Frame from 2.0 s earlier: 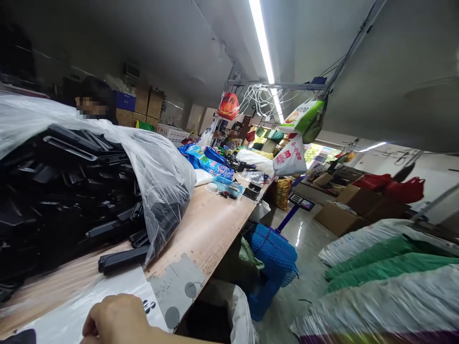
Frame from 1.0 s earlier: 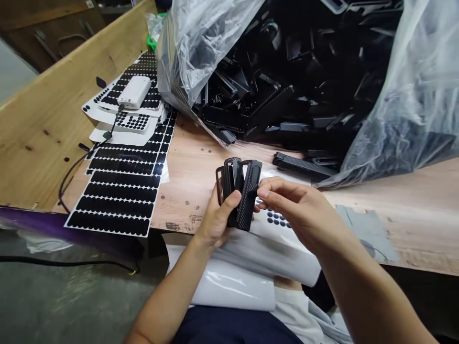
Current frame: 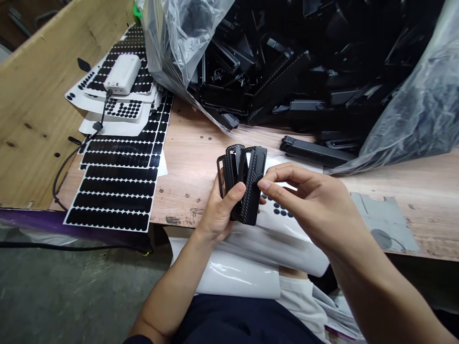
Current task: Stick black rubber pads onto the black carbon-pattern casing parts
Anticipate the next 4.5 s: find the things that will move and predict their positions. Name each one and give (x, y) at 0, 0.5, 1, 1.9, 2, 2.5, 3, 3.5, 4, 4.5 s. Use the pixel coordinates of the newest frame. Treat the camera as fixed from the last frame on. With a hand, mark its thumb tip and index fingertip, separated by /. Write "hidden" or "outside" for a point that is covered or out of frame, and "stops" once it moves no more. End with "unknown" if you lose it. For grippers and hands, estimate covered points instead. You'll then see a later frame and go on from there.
stack of black carbon-pattern casings: (242, 183) (241, 183) (242, 183) (239, 181) (238, 181) (241, 182) (241, 183) (232, 178) (242, 185) (246, 186)
black rubber strip pad: hidden hidden hidden hidden hidden hidden hidden hidden (283, 174) (267, 164)
left hand: (248, 179)/(242, 169) (248, 180)/(242, 167) (249, 180)/(242, 169) (241, 175)/(239, 169) (241, 173)/(238, 168) (240, 177)/(242, 173) (242, 176)/(241, 173) (227, 170)/(237, 175) (232, 174)/(242, 175) (241, 180)/(245, 177)
right hand: (253, 182)/(261, 189) (257, 182)/(262, 187) (259, 183)/(263, 187) (262, 187)/(245, 184) (259, 189)/(243, 184) (253, 174)/(255, 150) (246, 179)/(249, 160) (249, 181)/(252, 162) (277, 173)/(281, 177) (272, 162)/(277, 169)

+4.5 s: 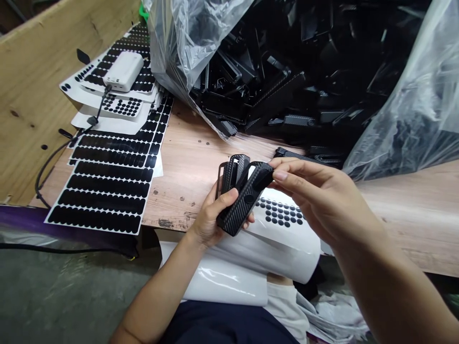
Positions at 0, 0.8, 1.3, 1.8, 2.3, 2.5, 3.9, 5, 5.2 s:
stack of black carbon-pattern casings: (242, 192) (241, 192) (240, 193) (258, 205) (382, 314) hidden hidden hidden hidden
black carbon-pattern casing: (290, 155) (290, 155) (290, 155) (290, 155) (290, 155) (290, 155) (224, 181) (238, 186) (238, 186)
left hand: (240, 186)/(242, 183) (240, 187)/(241, 182) (239, 186)/(241, 183) (264, 205)/(254, 185) (249, 181)/(259, 181) (240, 187)/(245, 186) (227, 181)/(234, 194) (235, 188)/(244, 195) (235, 187)/(244, 195)
right hand: (271, 171)/(274, 178) (264, 173)/(269, 176) (264, 173)/(267, 173) (281, 182)/(274, 157) (379, 285)/(356, 270) (370, 257)/(369, 278) (250, 191)/(251, 197) (237, 183)/(245, 191) (235, 183)/(244, 190)

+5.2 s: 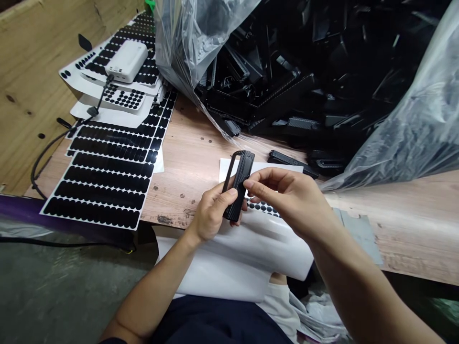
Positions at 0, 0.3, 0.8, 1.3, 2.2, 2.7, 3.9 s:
black carbon-pattern casing: (237, 185) (238, 186) (237, 186) (196, 171) (236, 191) stops
black rubber strip pad: hidden hidden hidden (221, 202) (251, 168) (250, 170) hidden
left hand: (238, 187)/(246, 195) (238, 187)/(247, 194) (236, 187)/(245, 196) (188, 174)/(199, 189) (229, 189)/(237, 211) (233, 191)/(238, 211) (235, 192)/(239, 214)
right hand: (239, 182)/(247, 190) (236, 181)/(247, 189) (234, 183)/(249, 182) (221, 205)/(225, 200) (252, 167)/(258, 169) (251, 166)/(256, 171) (247, 172)/(250, 151)

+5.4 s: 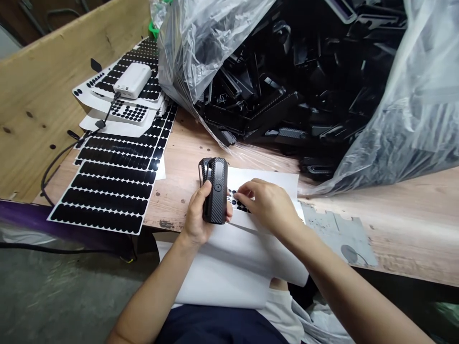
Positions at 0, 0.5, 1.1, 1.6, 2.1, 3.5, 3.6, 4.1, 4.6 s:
black carbon-pattern casing: (204, 182) (205, 180) (209, 180) (210, 180) (211, 179) (224, 187) stops
black carbon-pattern casing: (217, 191) (219, 192) (222, 194) (223, 195) (223, 195) (232, 205) stops
left hand: (213, 178)/(228, 194) (212, 180)/(228, 194) (217, 184)/(231, 197) (219, 185)/(230, 194) (221, 185)/(229, 197) (230, 193)/(235, 199) stops
right hand: (242, 193)/(241, 197) (238, 192)/(237, 196) (233, 190)/(242, 195) (221, 193)/(233, 198) (227, 186)/(237, 189) (249, 183)/(256, 187) (249, 181)/(255, 186) (244, 181)/(251, 186) (246, 182)/(249, 174)

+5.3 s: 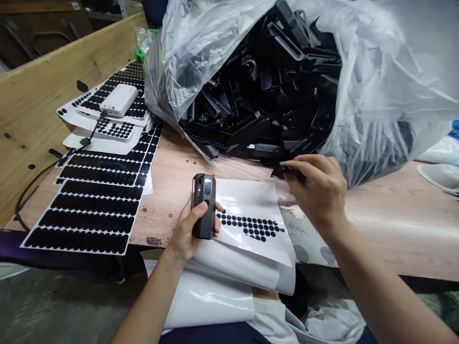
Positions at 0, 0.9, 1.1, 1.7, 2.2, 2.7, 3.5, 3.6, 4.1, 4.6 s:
black carbon-pattern casing: (196, 199) (190, 192) (199, 201) (190, 194) (191, 196) (190, 196) (175, 194) (175, 194) (174, 195) (199, 197)
black carbon-pattern casing: (205, 206) (203, 202) (210, 209) (198, 199) (200, 200) (200, 199) (180, 203) (178, 202) (181, 202) (206, 206)
black carbon-pattern casing: (288, 173) (237, 203) (227, 229) (207, 208) (209, 212) (209, 211) (184, 206) (182, 206) (188, 207) (210, 218)
black rubber strip pad: hidden hidden hidden hidden hidden hidden hidden (205, 221) (213, 212) (224, 198)
left hand: (208, 200)/(213, 203) (197, 196)/(208, 197) (205, 204)/(213, 196) (202, 196)/(206, 193) (206, 197)/(205, 191) (205, 198)/(204, 189) (180, 189)/(194, 197) (174, 188)/(189, 196) (182, 192)/(196, 195) (207, 205)/(211, 197)
right hand: (285, 172)/(276, 172) (248, 204)/(238, 160) (228, 209)/(213, 162) (227, 211)/(226, 219) (213, 210)/(222, 213) (207, 213)/(217, 213) (213, 209)/(214, 211) (209, 222)/(209, 222) (218, 224)/(216, 229) (224, 192)/(229, 197)

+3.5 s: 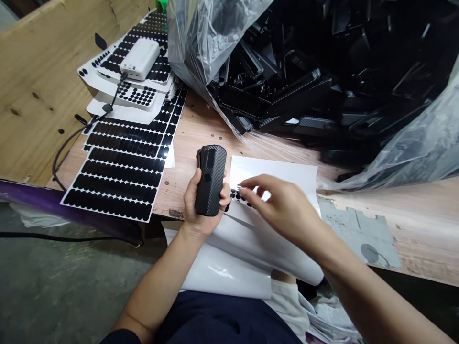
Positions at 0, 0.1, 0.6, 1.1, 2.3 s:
black carbon-pattern casing: (200, 167) (199, 167) (199, 168) (226, 172) (224, 172)
black carbon-pattern casing: (204, 177) (202, 176) (206, 175) (234, 183) (231, 181)
black carbon-pattern casing: (211, 181) (207, 180) (215, 182) (240, 196) (238, 196)
black rubber strip pad: hidden (228, 199) (241, 190) (262, 174) (252, 172)
left hand: (206, 161)/(221, 171) (198, 161)/(215, 170) (209, 165)/(223, 170) (238, 181)/(239, 173) (238, 183)/(239, 170)
right hand: (241, 187)/(239, 189) (232, 200)/(232, 200) (247, 203)/(244, 208) (266, 166)/(267, 174) (253, 170)/(258, 173)

